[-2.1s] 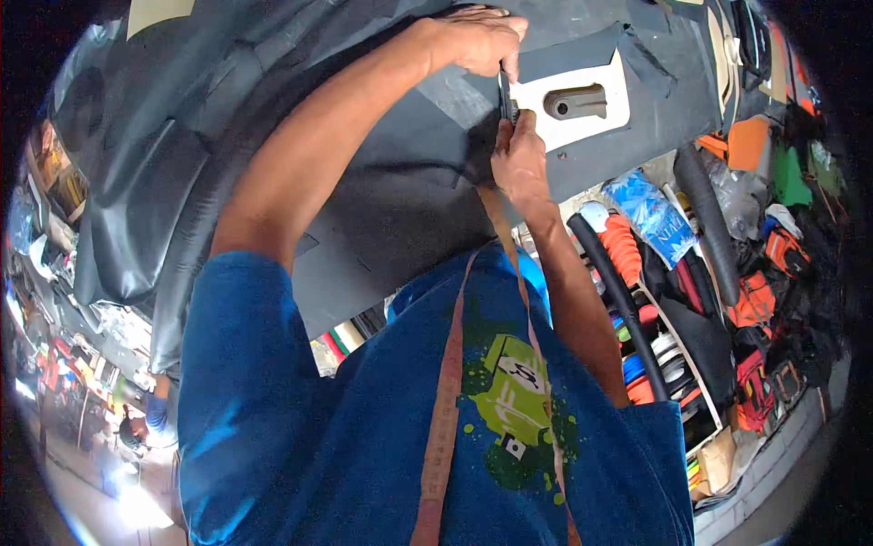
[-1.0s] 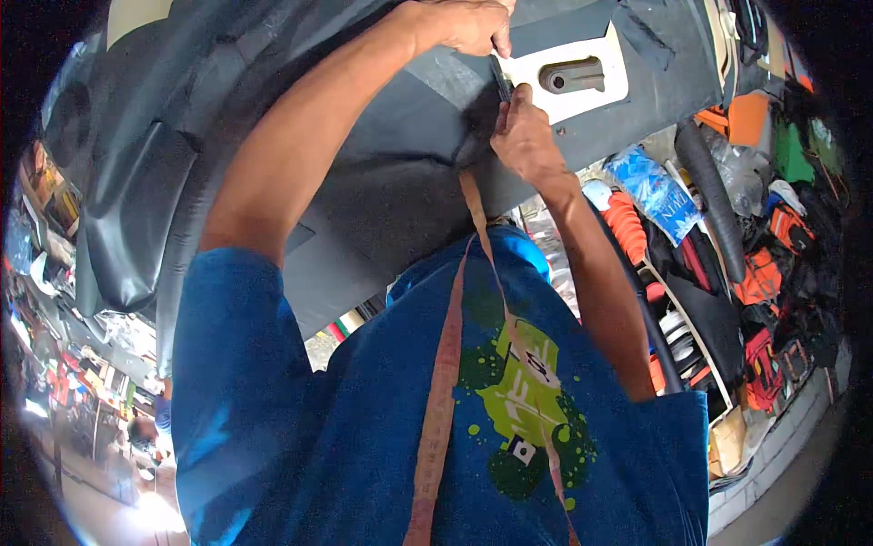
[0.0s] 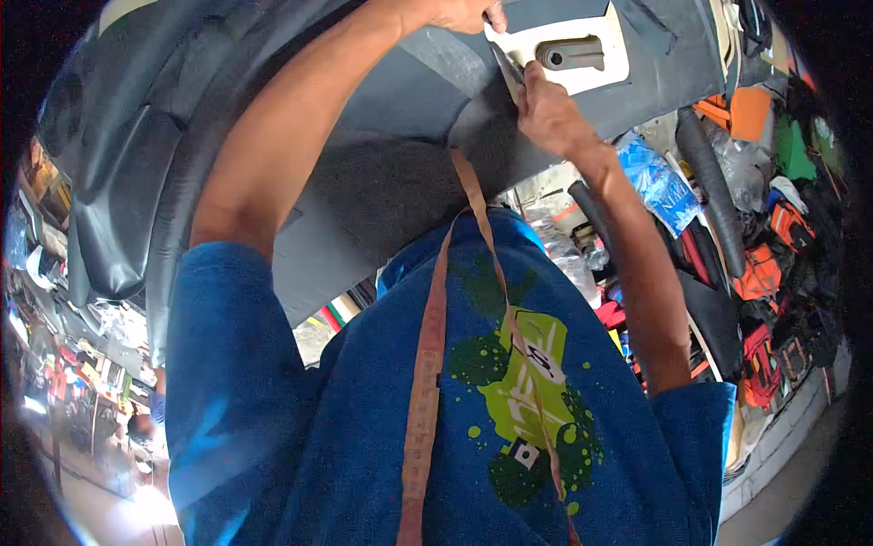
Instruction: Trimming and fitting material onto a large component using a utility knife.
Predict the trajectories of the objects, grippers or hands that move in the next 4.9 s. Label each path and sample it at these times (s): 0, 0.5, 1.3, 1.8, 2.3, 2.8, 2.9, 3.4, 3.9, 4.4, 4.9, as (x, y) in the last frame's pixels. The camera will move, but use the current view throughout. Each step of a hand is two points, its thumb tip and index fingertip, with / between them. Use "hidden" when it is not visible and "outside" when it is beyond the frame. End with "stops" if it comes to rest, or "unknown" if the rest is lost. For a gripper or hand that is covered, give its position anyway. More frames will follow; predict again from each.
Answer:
utility knife: (510, 66) (510, 75) (515, 88) (513, 89) (516, 109) (531, 145) (542, 168) (592, 204) (648, 177) (686, 160) (640, 65)
left hand: (480, 25)/(497, 34) (484, 39)/(504, 44) (484, 55)/(492, 56) (489, 46)/(493, 37) (478, 61)/(482, 60) (472, 54)/(472, 46) (482, 51)/(485, 35) (469, 100)/(488, 79) (472, 9)/outside outside (468, 41)/(459, 24)
right hand: (522, 89)/(529, 83) (522, 104)/(526, 95) (529, 110)/(534, 103) (528, 113)/(529, 100) (529, 135)/(532, 126) (539, 169)/(546, 165) (549, 189)/(556, 185) (591, 220)/(594, 218) (647, 190)/(646, 188) (682, 168)/(680, 168) (636, 85)/(638, 66)

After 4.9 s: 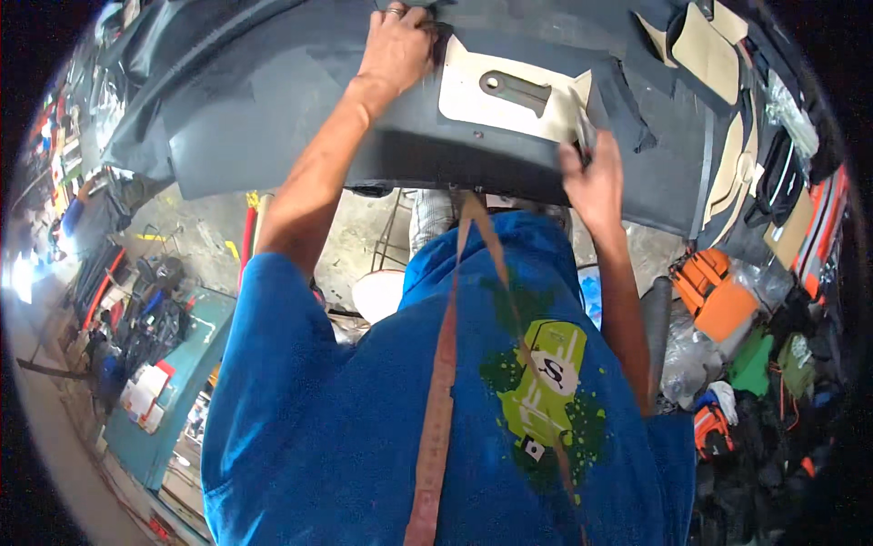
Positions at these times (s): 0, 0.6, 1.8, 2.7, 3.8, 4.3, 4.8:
utility knife: (584, 134) (527, 89) (471, 49) (473, 48) (473, 53) (482, 59) (483, 63)
left hand: (431, 47)/(435, 33) (443, 73)/(450, 62) (443, 42)/(448, 25) (437, 42)/(448, 26) (440, 36)/(448, 35) (445, 39)/(455, 38) (446, 41)/(455, 39)
right hand: (568, 149)/(583, 136) (520, 109)/(529, 85) (493, 70)/(500, 69) (493, 71)/(498, 68) (493, 79)/(497, 68) (498, 86)/(503, 75) (501, 92)/(506, 78)

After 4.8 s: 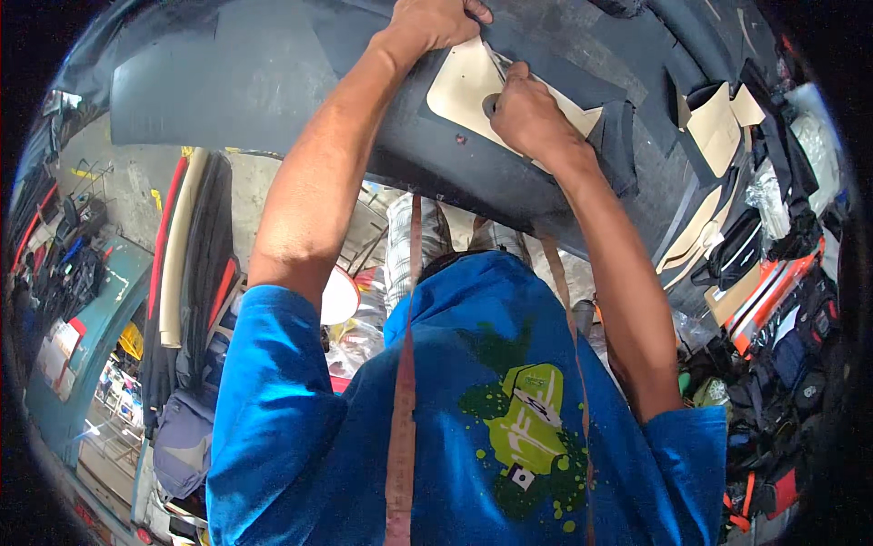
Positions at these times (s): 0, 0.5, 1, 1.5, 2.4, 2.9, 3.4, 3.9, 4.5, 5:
utility knife: (499, 64) (503, 65) (504, 63) (516, 59) (633, 95) (677, 118) (564, 130) (543, 79) (533, 125) (473, 124)
dark fabric offcut: (615, 131) (615, 131) (615, 131) (615, 109) (627, 84) (632, 72) stops
left hand: (466, 26)/(474, 28) (466, 25)/(474, 27) (469, 70)/(478, 56) (474, 76)/(476, 61) (478, 94)/(496, 70) (464, 85)/(486, 59) (443, 99)/(436, 75) (508, 116)/(481, 88) (448, 118)/(444, 94) (428, 118)/(433, 101)
right hand: (508, 101)/(518, 87) (510, 105)/(521, 91) (518, 99)/(526, 89) (539, 95)/(543, 83) (624, 6)/(625, 2) (668, 129)/(680, 117) (544, 144)/(568, 128) (534, 106)/(547, 70) (549, 140)/(552, 129) (493, 137)/(500, 127)

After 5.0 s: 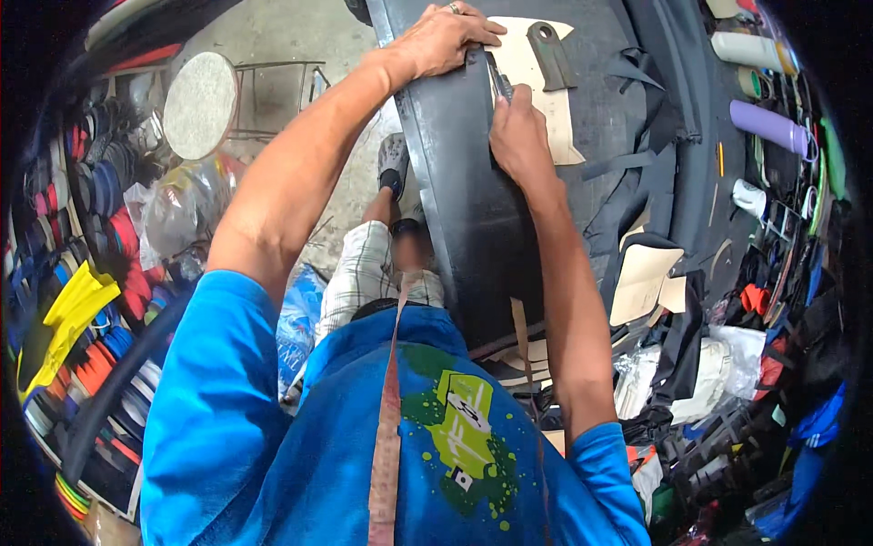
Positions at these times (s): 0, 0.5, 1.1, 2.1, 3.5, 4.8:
utility knife: (499, 82) (497, 85) (500, 113) (510, 154) (510, 171) (509, 177)
left hand: (475, 47)/(492, 45) (482, 51)/(497, 51) (479, 49)/(496, 49) (493, 102)/(508, 105) (497, 148)/(511, 144) (488, 155)/(505, 148)
right hand: (501, 104)/(510, 107) (503, 107)/(512, 111) (504, 139)/(512, 142) (513, 178)/(522, 180) (519, 197)/(528, 198) (514, 208)/(521, 208)

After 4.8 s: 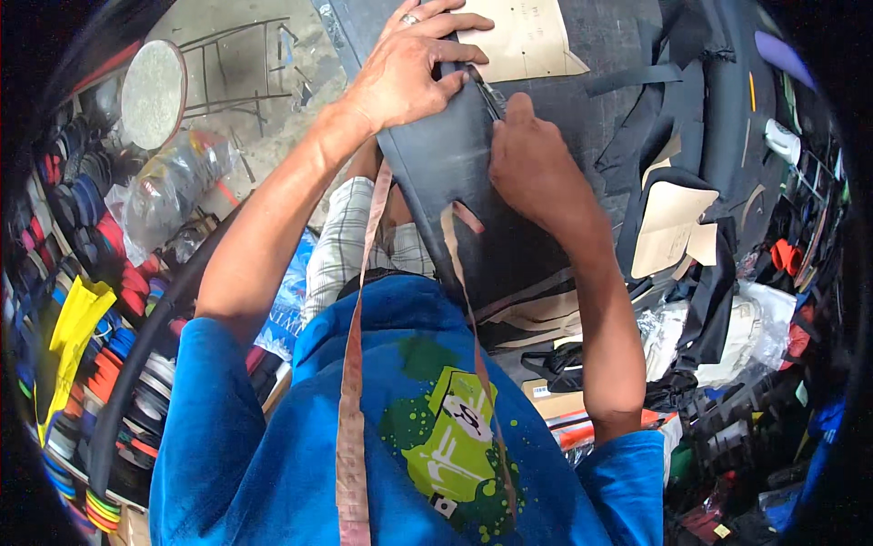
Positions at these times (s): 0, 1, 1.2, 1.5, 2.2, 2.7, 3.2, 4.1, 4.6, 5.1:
utility knife: (491, 98) (499, 106) (502, 107) (508, 107) (521, 102) (526, 86) (550, 158) (498, 18) outside outside
thin dark fabric strip: hidden hidden hidden hidden hidden hidden (467, 87) outside (434, 10) (434, 10)
left hand: (458, 73)/(480, 62) (448, 82)/(480, 68) (453, 78)/(484, 68) (459, 78)/(488, 70) (468, 84)/(493, 71) (467, 83)/(490, 71) (434, 101)/(464, 82) outside outside outside
right hand: (501, 138)/(511, 136) (525, 142)/(524, 129) (529, 143)/(527, 127) (542, 144)/(535, 126) (569, 124)/(552, 103) (578, 99)/(543, 73) (570, 195)/(568, 163) (453, 35)/(471, 43) outside outside

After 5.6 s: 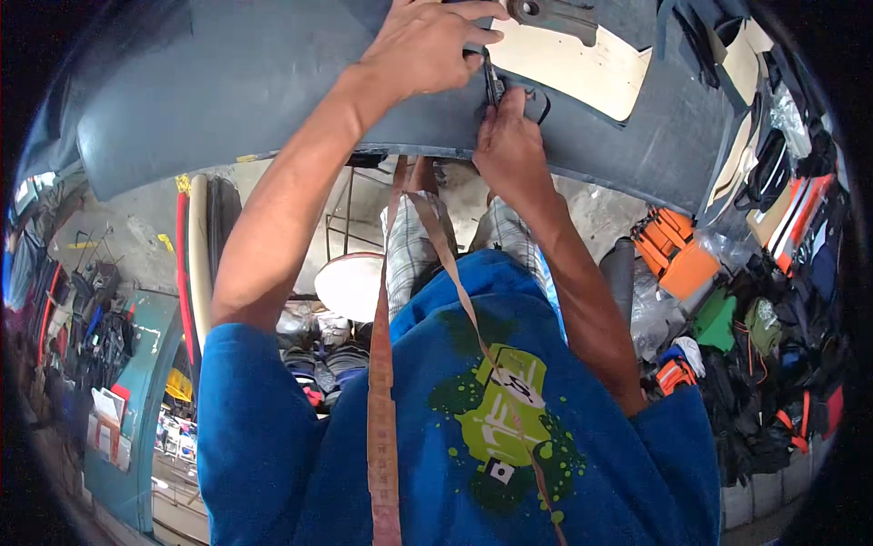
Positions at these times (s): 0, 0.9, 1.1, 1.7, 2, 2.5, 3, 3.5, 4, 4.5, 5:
utility knife: (494, 85) (502, 87) (504, 89) (508, 83) (517, 83) (526, 81) (533, 81) (531, 74) (539, 72) (536, 73) (553, 79)
left hand: (477, 54)/(488, 44) (473, 64)/(481, 55) (474, 70)/(481, 63) (477, 71)/(487, 61) (481, 73)/(490, 60) (479, 71)/(486, 59) (478, 67)/(485, 52) (472, 63)/(481, 45) (465, 61)/(477, 40) (459, 65)/(470, 39) (453, 57)/(467, 26)
right hand: (489, 117)/(501, 115) (507, 118)/(513, 111) (511, 119)/(516, 111) (530, 111)/(527, 92) (534, 107)/(528, 85) (548, 104)/(537, 70) (556, 97)/(539, 64) (563, 87)/(536, 56) (575, 84)/(551, 54) (570, 87)/(546, 56) (586, 95)/(564, 66)

